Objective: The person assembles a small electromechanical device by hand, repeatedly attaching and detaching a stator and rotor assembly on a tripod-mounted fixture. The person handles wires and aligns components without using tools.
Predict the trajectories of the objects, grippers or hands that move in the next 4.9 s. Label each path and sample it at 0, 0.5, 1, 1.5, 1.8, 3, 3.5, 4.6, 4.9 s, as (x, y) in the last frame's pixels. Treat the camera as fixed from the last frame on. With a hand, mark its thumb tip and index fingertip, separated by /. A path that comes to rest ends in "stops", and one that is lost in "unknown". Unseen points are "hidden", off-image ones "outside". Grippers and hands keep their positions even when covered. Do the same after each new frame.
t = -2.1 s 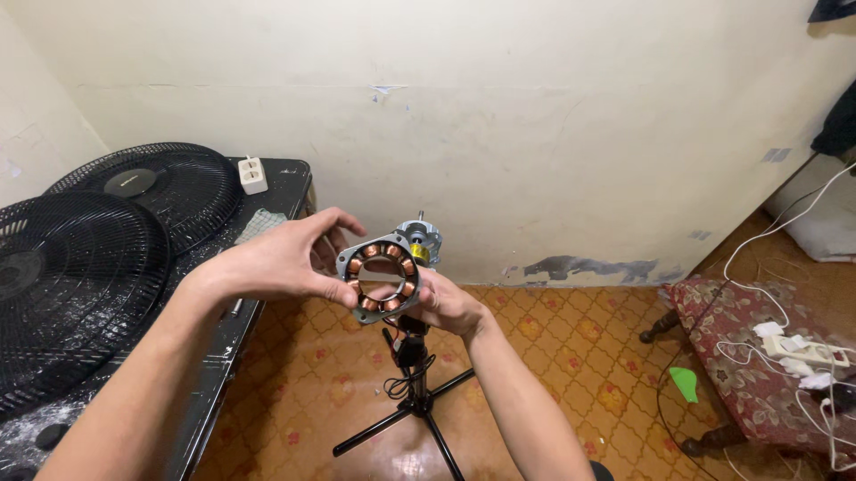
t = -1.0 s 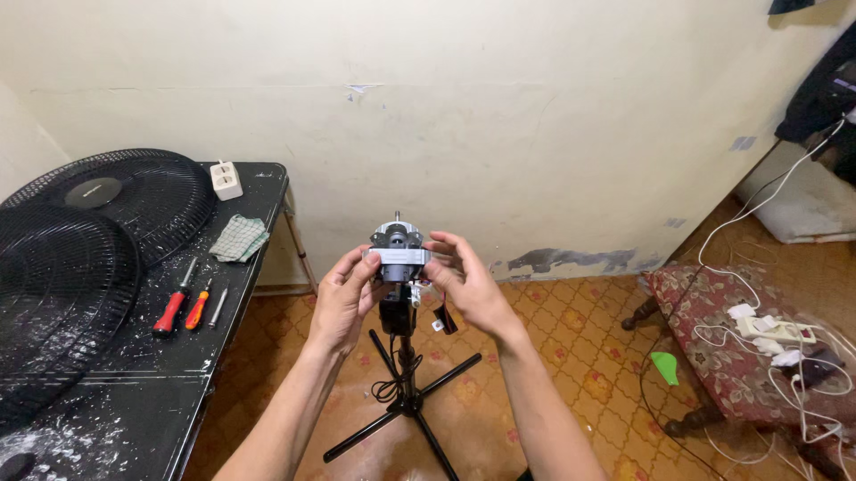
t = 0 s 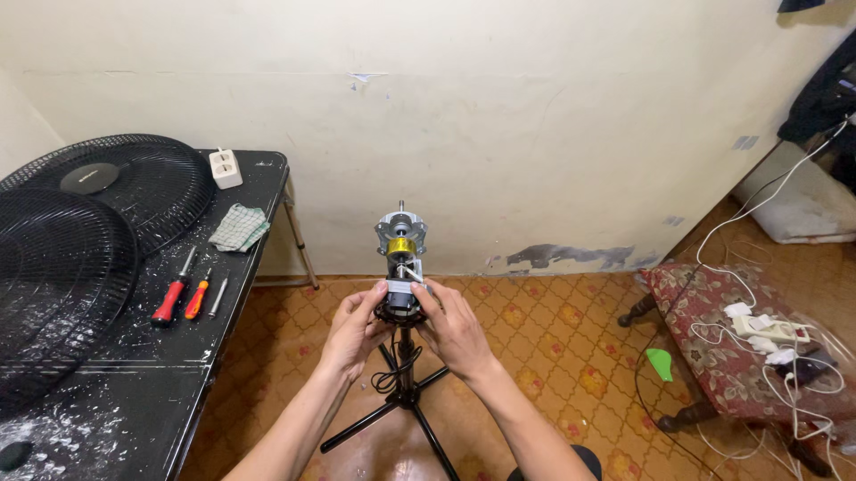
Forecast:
stator with copper coils and wires: (400, 295) (405, 269) (393, 258) (391, 247) (404, 247) (414, 235) (415, 236) (427, 233) (431, 238)
rotor and shaft in silver motor housing: (401, 238) (401, 238) (401, 238) (401, 223) (407, 220) (409, 216) (409, 216) (408, 222) (411, 226)
left hand: (378, 287)/(376, 293) (370, 282)/(367, 256) (382, 289)/(376, 232) (388, 285)/(387, 228) (395, 277)/(393, 234) (410, 255)/(403, 209) (420, 264)/(400, 206) (425, 256)/(404, 214) (433, 257)/(408, 217)
right hand: (421, 328)/(415, 284) (423, 301)/(425, 252) (411, 279)/(407, 244) (405, 277)/(411, 235) (422, 268)/(422, 230) (422, 262)/(430, 217) (436, 247)/(434, 213) (421, 277)/(462, 233) (415, 275)/(457, 222)

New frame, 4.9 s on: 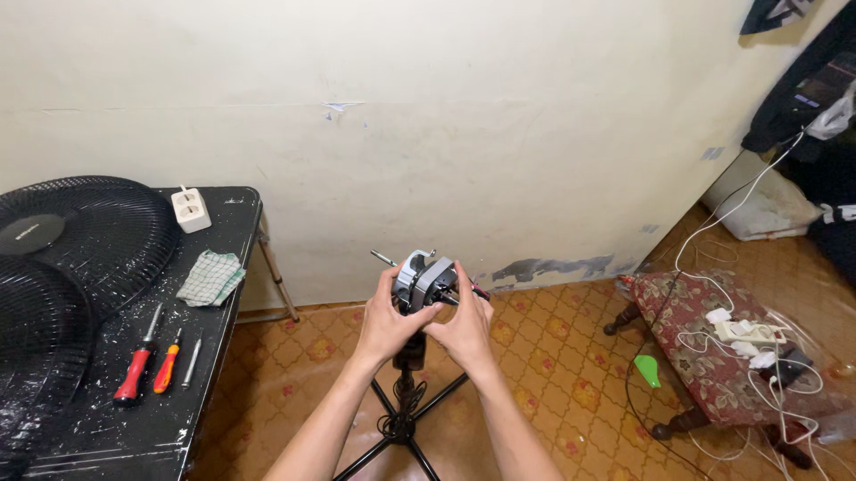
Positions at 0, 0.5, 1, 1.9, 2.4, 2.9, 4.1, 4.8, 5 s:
stator with copper coils and wires: (433, 283) (425, 281) (417, 280) (422, 288) (422, 286) (428, 287) (433, 288) (456, 299) (451, 303)
rotor and shaft in silver motor housing: (412, 274) (403, 274) (398, 273) (400, 286) stops
left hand: (438, 307)/(406, 262) (431, 313)/(406, 247) (425, 304)/(403, 248) (412, 325)/(393, 259) (397, 300)/(389, 258) (391, 287)/(395, 261) (361, 283)/(365, 261) (384, 297)/(388, 285) (382, 294)/(387, 287)
right hand: (418, 323)/(458, 262) (417, 314)/(446, 256) (407, 316)/(439, 252) (412, 329)/(431, 254) (423, 323)/(421, 253) (415, 320)/(423, 260) (416, 318)/(434, 265) (460, 331)/(458, 269) (452, 337)/(454, 273)

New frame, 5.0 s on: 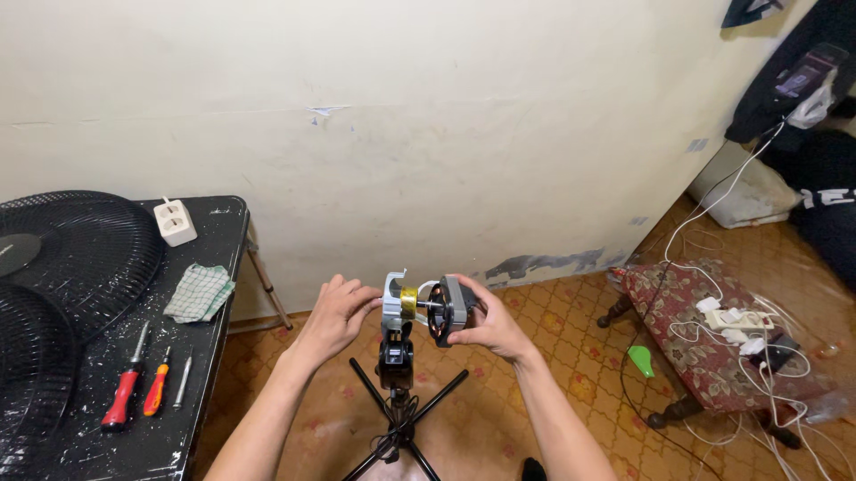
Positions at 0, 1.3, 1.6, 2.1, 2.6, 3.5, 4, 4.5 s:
stator with copper coils and wires: (448, 309) (420, 300) (418, 297) (416, 296) (401, 300) (390, 300) (419, 301) (419, 292)
rotor and shaft in silver motor housing: (399, 301) (392, 297) (391, 298) (392, 293) (382, 287) (384, 281) (397, 294) (390, 297)
left hand: (378, 303)/(382, 296) (380, 329)/(389, 269) (383, 331)/(390, 268) (385, 327)/(382, 268) (406, 335)/(369, 279) (392, 340)/(366, 273) (403, 346)/(377, 298) (383, 324)/(374, 283)
right hand: (451, 343)/(449, 277) (416, 337)/(422, 271) (414, 337)/(423, 268) (409, 335)/(426, 266) (399, 339)/(438, 277) (394, 364)/(422, 332) (402, 332)/(430, 283) (416, 321)/(415, 271)

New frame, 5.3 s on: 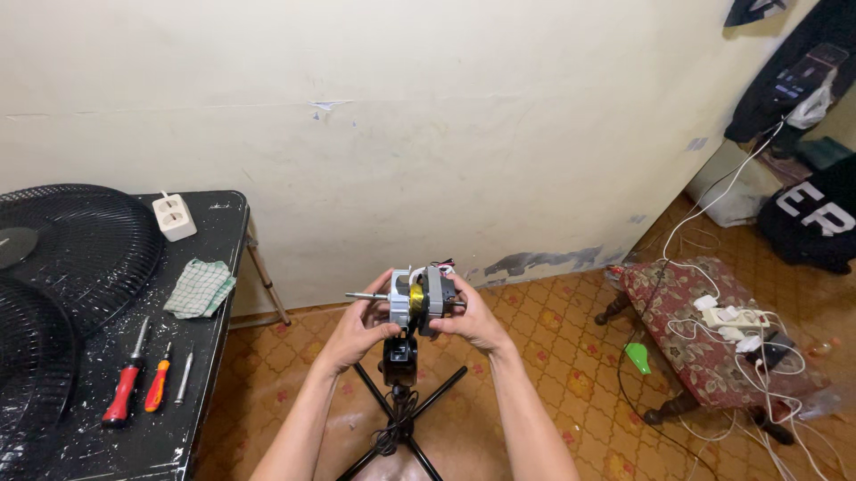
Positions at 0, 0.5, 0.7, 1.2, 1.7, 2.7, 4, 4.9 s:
stator with copper coils and wires: (436, 295) (424, 291) (422, 295) (420, 297) (432, 303) (475, 325) (473, 378) (440, 384)
left hand: (401, 332)/(391, 273) (406, 331)/(389, 272) (401, 327)/(390, 275) (396, 325)/(403, 304) (395, 315)/(394, 290) (416, 314)/(396, 281) (483, 432)/(457, 346) (444, 435)/(439, 350)
right hand: (434, 324)/(434, 277) (424, 309)/(424, 274) (423, 330)/(423, 276) (415, 333)/(431, 277) (420, 339)/(436, 281) (493, 342)/(458, 307) (483, 423)/(471, 350) (492, 382)/(466, 351)

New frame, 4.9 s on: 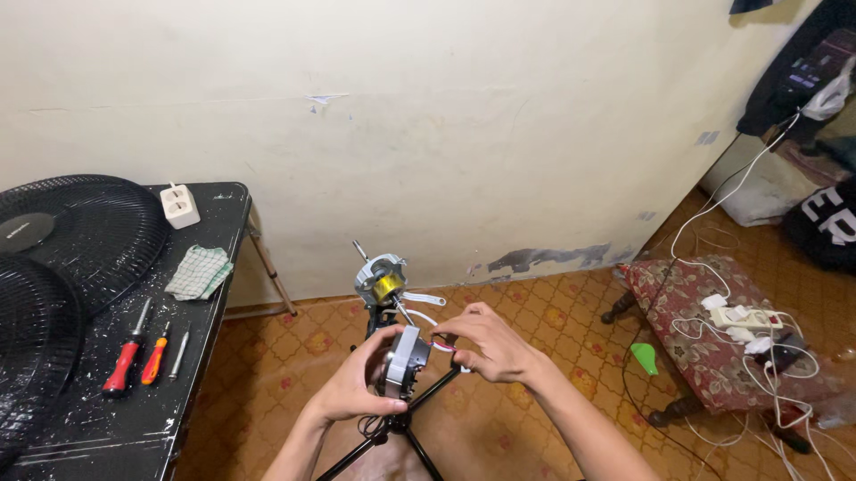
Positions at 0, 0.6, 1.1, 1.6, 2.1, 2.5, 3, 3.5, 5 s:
stator with copper coils and wires: (404, 362) (440, 368) (454, 350) (480, 340) (436, 324) (413, 302) (397, 293) (406, 283) (397, 274)
left hand: (403, 410)/(408, 330) (436, 408)/(430, 335) (450, 383)/(435, 328) (419, 345)/(416, 307) (403, 355)/(400, 332) (403, 356)/(401, 334) (402, 355)/(400, 334) (374, 347)/(366, 335) (373, 259)/(387, 240)
right hand: (451, 360)/(434, 332) (453, 336)/(434, 320) (455, 386)/(457, 315) (502, 358)/(476, 310) (427, 350)/(454, 293) (408, 333)/(431, 270) (382, 320)/(408, 261) (381, 302)/(428, 261) (388, 306)/(404, 240)

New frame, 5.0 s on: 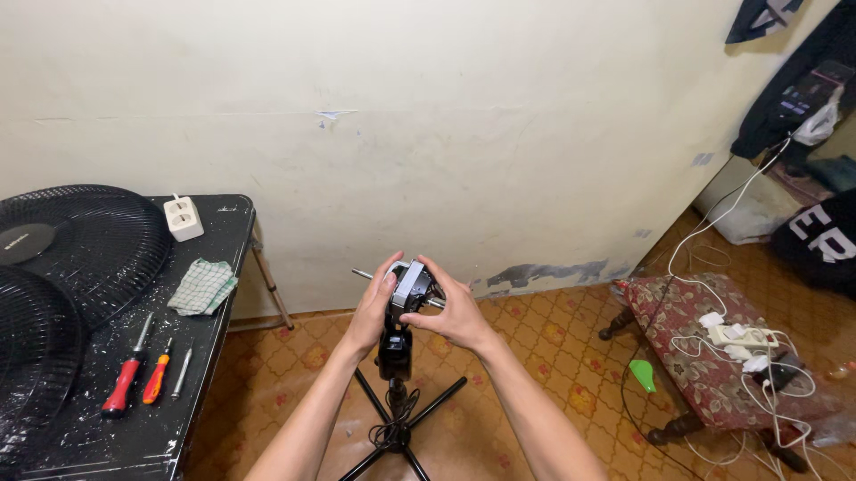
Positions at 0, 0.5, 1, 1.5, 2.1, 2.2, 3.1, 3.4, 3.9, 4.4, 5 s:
stator with copper coils and wires: (412, 289) (406, 291) (411, 289) (415, 287) (415, 289) (416, 296) (395, 304) (389, 302) (394, 294) (388, 292) (377, 302)
left hand: (389, 273)/(401, 254) (379, 293)/(390, 260) (383, 294)/(383, 260) (397, 302)/(385, 267) (389, 307)/(378, 264) (401, 334)/(380, 276) (396, 327)/(377, 285) (374, 325)/(368, 278) (369, 296)/(370, 285) (373, 303)/(368, 271) (339, 256)/(383, 275)
right hand: (403, 321)/(419, 254) (397, 323)/(414, 263) (406, 325)/(412, 259) (417, 324)/(405, 255) (403, 323)/(415, 258) (400, 325)/(417, 264) (420, 297)/(409, 278) (414, 296)/(413, 287) (415, 295)/(416, 287) (401, 301)/(416, 295) (416, 324)/(420, 291)

